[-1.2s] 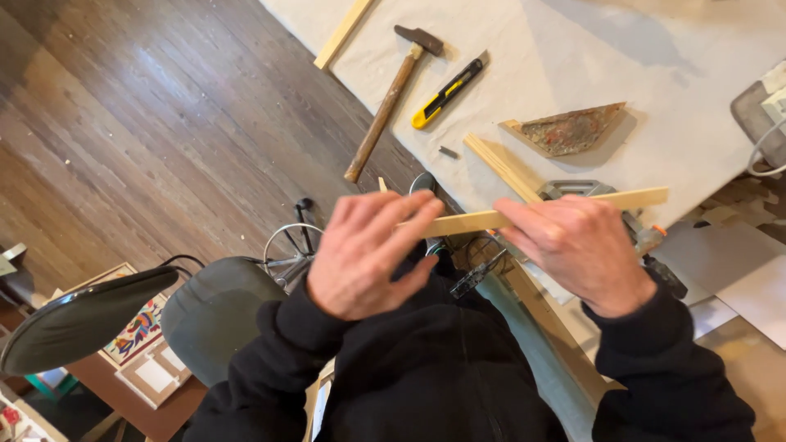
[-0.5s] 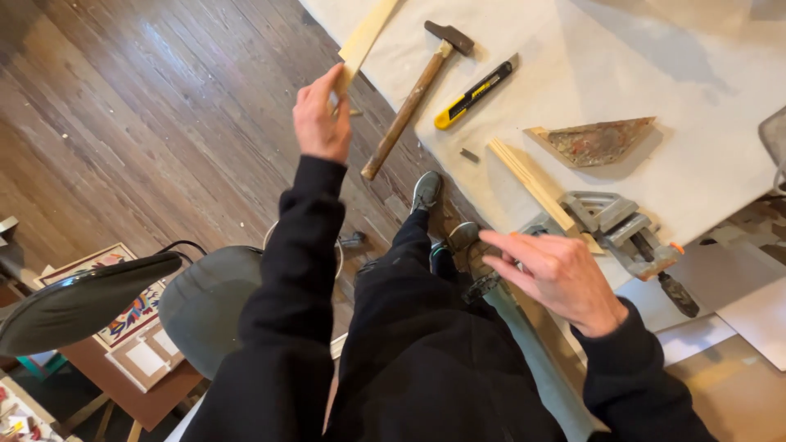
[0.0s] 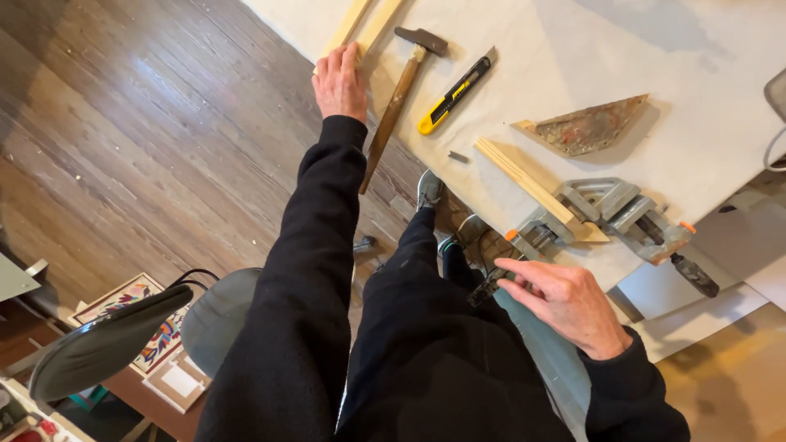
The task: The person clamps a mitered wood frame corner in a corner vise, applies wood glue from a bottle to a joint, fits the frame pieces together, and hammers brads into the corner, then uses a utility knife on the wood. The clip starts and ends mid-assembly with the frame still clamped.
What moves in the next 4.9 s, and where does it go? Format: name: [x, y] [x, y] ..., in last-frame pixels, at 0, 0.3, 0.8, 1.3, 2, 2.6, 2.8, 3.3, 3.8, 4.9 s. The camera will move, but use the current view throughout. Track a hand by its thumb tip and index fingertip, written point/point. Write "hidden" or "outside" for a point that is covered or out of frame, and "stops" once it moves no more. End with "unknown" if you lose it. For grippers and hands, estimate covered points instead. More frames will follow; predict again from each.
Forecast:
long pale wooden strip: [378, 25] [383, 1] stops
yellow and black utility knife: [456, 93] [456, 93] [456, 93] [460, 74] [567, 318] [649, 355] [636, 339] [571, 288] [577, 290] [592, 288]
left hand: [354, 71]/[353, 43] [349, 86]/[345, 83] [346, 112]/[347, 129] [455, 106]/[445, 72] [610, 322]/[601, 310] [588, 229]/[618, 210] [578, 226]/[619, 208] [578, 225]/[608, 203] stops
right hand: [506, 287]/[498, 259] [510, 290]/[507, 263] [506, 291]/[505, 266] [534, 293]/[535, 271] [575, 311]/[583, 286] [650, 333]/[658, 326] [660, 293]/[681, 288] [611, 257]/[632, 246] [612, 254]/[632, 242] [626, 252]/[645, 243]

